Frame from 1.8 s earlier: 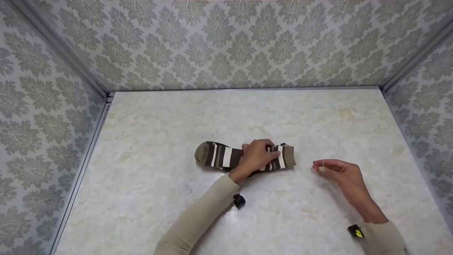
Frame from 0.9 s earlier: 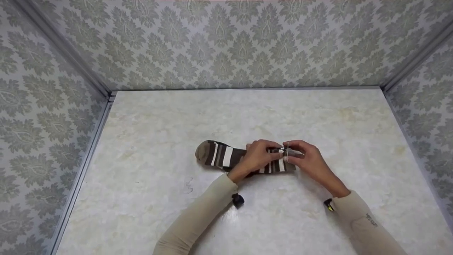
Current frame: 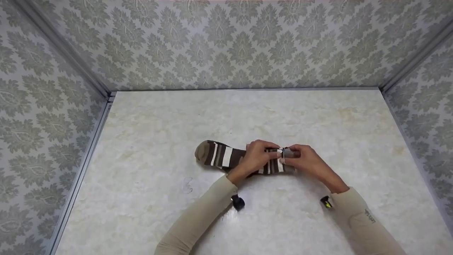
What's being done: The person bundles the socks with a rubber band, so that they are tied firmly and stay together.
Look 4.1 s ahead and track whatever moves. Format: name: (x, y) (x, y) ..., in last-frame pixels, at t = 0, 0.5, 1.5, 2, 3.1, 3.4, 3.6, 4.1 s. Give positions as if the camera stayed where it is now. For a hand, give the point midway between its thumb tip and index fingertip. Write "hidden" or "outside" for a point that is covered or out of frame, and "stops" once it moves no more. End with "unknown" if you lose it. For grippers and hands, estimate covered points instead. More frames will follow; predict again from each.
thin rubber band: (283, 155) (283, 153) (281, 153) (279, 154) (274, 161) (273, 156) (272, 153) (269, 148)
left hand: (277, 149) (275, 145) (277, 149) (271, 149) (268, 151) (271, 147) (268, 142) (262, 136)
right hand: (277, 154) (278, 151) (275, 152) (276, 154) (275, 150) (278, 144) (279, 145) (273, 148)

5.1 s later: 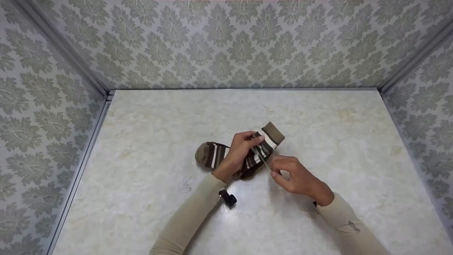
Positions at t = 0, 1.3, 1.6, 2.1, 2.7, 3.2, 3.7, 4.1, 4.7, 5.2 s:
thin rubber band: (265, 161) (286, 170) (292, 162) (288, 154) (283, 160) (284, 156) (284, 154) stops
left hand: (259, 138) (259, 140) (260, 142) (260, 139) (264, 144) (269, 151) (277, 149) (280, 150) stops
right hand: (270, 173) (268, 160) (282, 143) (282, 142) (271, 149) (271, 152) (272, 150) (273, 150) (274, 152) (274, 155)

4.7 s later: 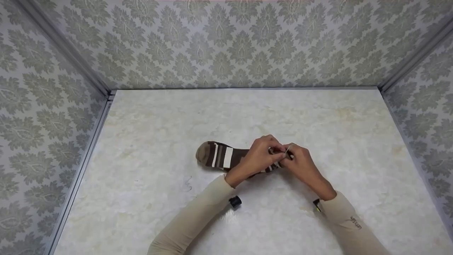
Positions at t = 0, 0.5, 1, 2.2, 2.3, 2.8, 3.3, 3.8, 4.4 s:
thin rubber band: (286, 152) (286, 151) (276, 145) (268, 155) (269, 156) (273, 158) (273, 159) (278, 166) (279, 156)
left hand: (281, 152) (281, 151) (270, 138) (253, 145) (255, 146) (269, 148) (269, 150) (219, 148) (205, 149)
right hand: (274, 151) (274, 154) (275, 156) (281, 152) (280, 152) (278, 147) (280, 141) (285, 153) (290, 146)

